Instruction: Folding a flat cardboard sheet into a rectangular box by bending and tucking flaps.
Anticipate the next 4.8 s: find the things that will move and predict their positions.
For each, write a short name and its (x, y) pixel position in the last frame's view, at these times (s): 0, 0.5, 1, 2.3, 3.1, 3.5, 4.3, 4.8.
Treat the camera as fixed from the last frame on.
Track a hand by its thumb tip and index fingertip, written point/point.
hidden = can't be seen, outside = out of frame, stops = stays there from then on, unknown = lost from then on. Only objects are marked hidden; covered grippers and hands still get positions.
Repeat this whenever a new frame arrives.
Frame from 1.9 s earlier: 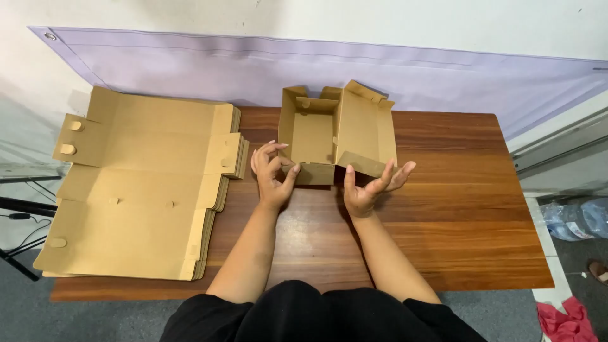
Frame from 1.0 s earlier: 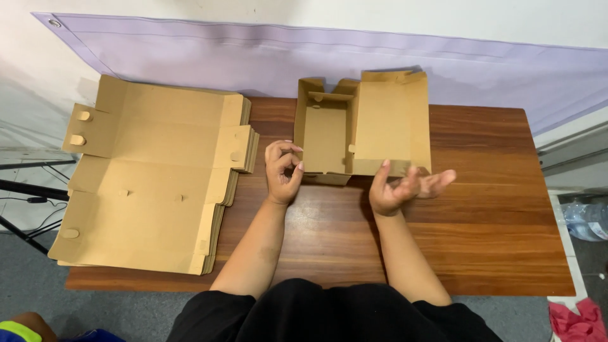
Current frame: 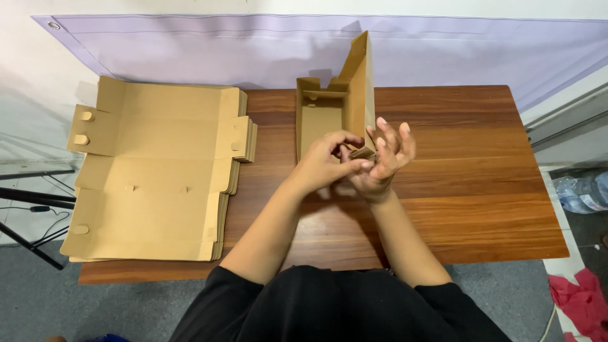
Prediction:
partly folded brown cardboard box: (340, 119) (345, 122) (348, 122) (312, 115) stops
left hand: (365, 165)/(362, 138) (355, 153)/(354, 151) (343, 152)/(346, 146) (347, 156)/(343, 154) stops
right hand: (360, 157)/(380, 140) (347, 163)/(374, 153) (378, 165)/(378, 159) (364, 157)/(368, 155) (358, 157)/(362, 155) (355, 158)/(360, 158) (348, 159)/(354, 156) (348, 161)/(355, 161)

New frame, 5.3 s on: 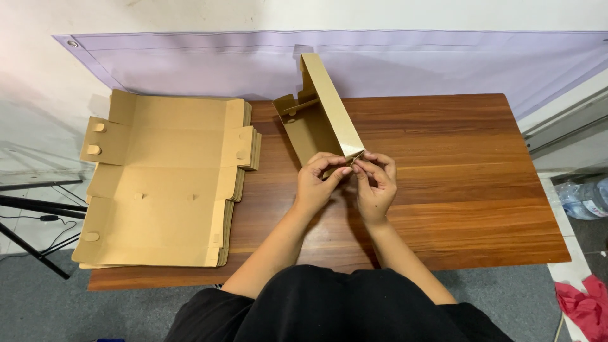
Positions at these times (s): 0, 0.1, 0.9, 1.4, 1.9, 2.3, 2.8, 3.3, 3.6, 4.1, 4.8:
partly folded brown cardboard box: (321, 122) (322, 122) (318, 120) (317, 119) (317, 119) (316, 119) (319, 119) (331, 121) (331, 121) (335, 122) (339, 127)
left hand: (349, 169)/(346, 160) (353, 173)/(346, 160) (343, 163)/(335, 160) (338, 160)/(328, 154) (333, 156)/(325, 151) (332, 156)/(325, 155) (332, 155)/(328, 153) (336, 159)/(333, 157) (335, 160)/(328, 153) (330, 162)/(328, 158) (337, 169)/(340, 169)
right hand: (354, 165)/(357, 160) (355, 164)/(358, 159) (352, 167)/(360, 157) (343, 171)/(351, 156) (338, 174)/(346, 157) (338, 174)/(346, 157) (336, 175)/(344, 156) (335, 172)/(361, 140) (337, 163)/(344, 140) (338, 167)/(332, 153) (353, 171)/(346, 156)

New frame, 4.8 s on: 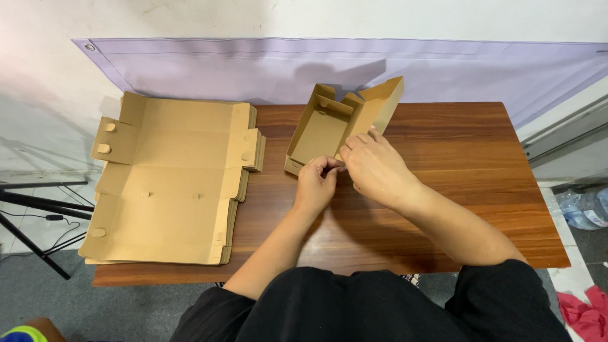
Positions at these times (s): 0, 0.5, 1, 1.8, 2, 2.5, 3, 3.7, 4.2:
partly folded brown cardboard box: (342, 128) (341, 127) (337, 128) (339, 130) (335, 129) (336, 130) (332, 128) (331, 129) (326, 130)
right hand: (355, 170)/(348, 156) (353, 165)/(344, 156) (344, 160)/(342, 158) (341, 162)/(344, 157) (343, 162)/(345, 158) (349, 165)/(349, 160) (348, 165)/(355, 158) (332, 177)/(338, 132) (334, 166)/(349, 122)

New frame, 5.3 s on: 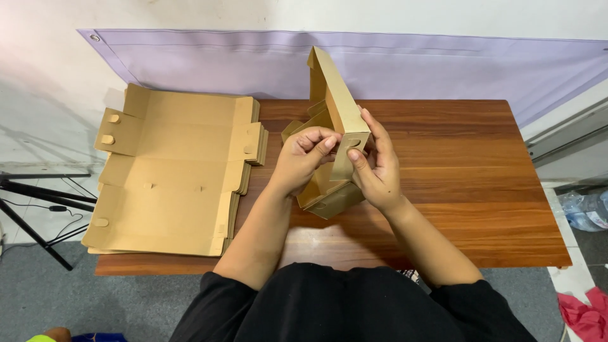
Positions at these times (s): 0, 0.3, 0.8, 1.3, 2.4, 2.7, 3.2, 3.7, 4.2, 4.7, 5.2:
partly folded brown cardboard box: (330, 143) (327, 142) (329, 142) (331, 142) (331, 144) (331, 144) (332, 140) (330, 137) (329, 137) (349, 130) (345, 168)
left hand: (334, 135)/(342, 134) (347, 140)/(352, 138) (345, 130)/(347, 128) (336, 135)/(334, 131) (331, 142)/(327, 139) (335, 141)/(327, 132) (346, 147)/(341, 145) (347, 152)/(340, 151) (352, 162)/(342, 160) (321, 129)/(307, 108) (294, 145)/(283, 117)
right hand: (362, 149)/(374, 110) (349, 152)/(361, 112) (349, 150)/(358, 115) (355, 147)/(361, 117) (339, 159)/(362, 132) (341, 160)/(363, 132) (343, 159)/(368, 135) (340, 163)/(367, 138) (340, 164)/(365, 138) (400, 142)/(421, 114) (423, 123)/(416, 115)

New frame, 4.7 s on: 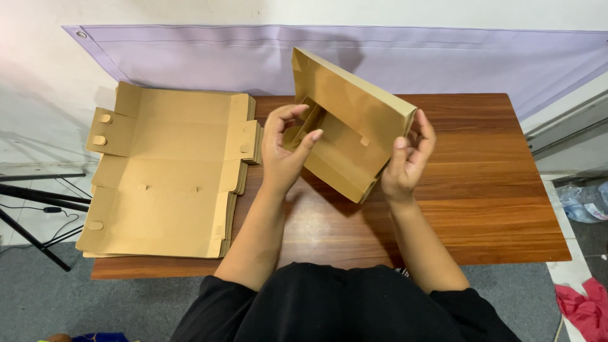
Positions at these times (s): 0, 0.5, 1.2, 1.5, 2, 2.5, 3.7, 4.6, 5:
partly folded brown cardboard box: (348, 128) (344, 168) (343, 162) (346, 160) (348, 166) (349, 173) (327, 140) (314, 136) (306, 132)
left hand: (319, 129)/(304, 106) (291, 144)/(279, 115) (314, 163)/(296, 125) (321, 173)/(302, 133) (320, 180)/(301, 143) (319, 186)/(300, 151) (340, 197)/(349, 169) (321, 184)/(327, 181) (338, 172)/(340, 158)
right hand: (401, 141)/(422, 111) (423, 120)/(416, 112) (411, 112)/(417, 112) (409, 107)/(412, 109) (412, 112)/(412, 114) (418, 112)/(413, 118) (344, 200)/(346, 190) (375, 147)/(379, 149) (369, 180)/(356, 146)

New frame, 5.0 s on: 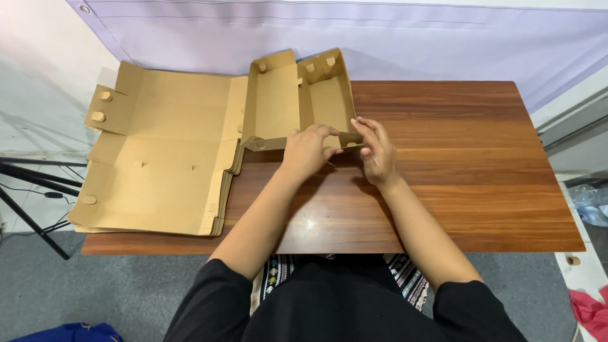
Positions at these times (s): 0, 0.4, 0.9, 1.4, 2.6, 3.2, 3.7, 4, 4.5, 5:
partly folded brown cardboard box: (302, 105) (302, 95) (300, 95) (299, 97) (304, 99) (305, 99) (308, 98) (308, 98) (313, 100) (313, 99)
left hand: (336, 150)/(338, 135) (341, 141)/(342, 138) (337, 136)/(342, 132) (333, 135)/(339, 128) (333, 133)/(338, 130) (338, 139)/(342, 137) (341, 142)/(348, 139) (346, 156)/(352, 139) (340, 153)/(345, 149) (342, 158)/(345, 153)
right hand: (366, 151)/(353, 120) (355, 143)/(351, 126) (343, 150)/(342, 151) (343, 145)/(341, 148) (342, 144)/(341, 149) (344, 145)/(344, 150) (352, 140)/(350, 132) (355, 137)/(354, 137) (350, 150)/(357, 147) (352, 158)/(360, 155)

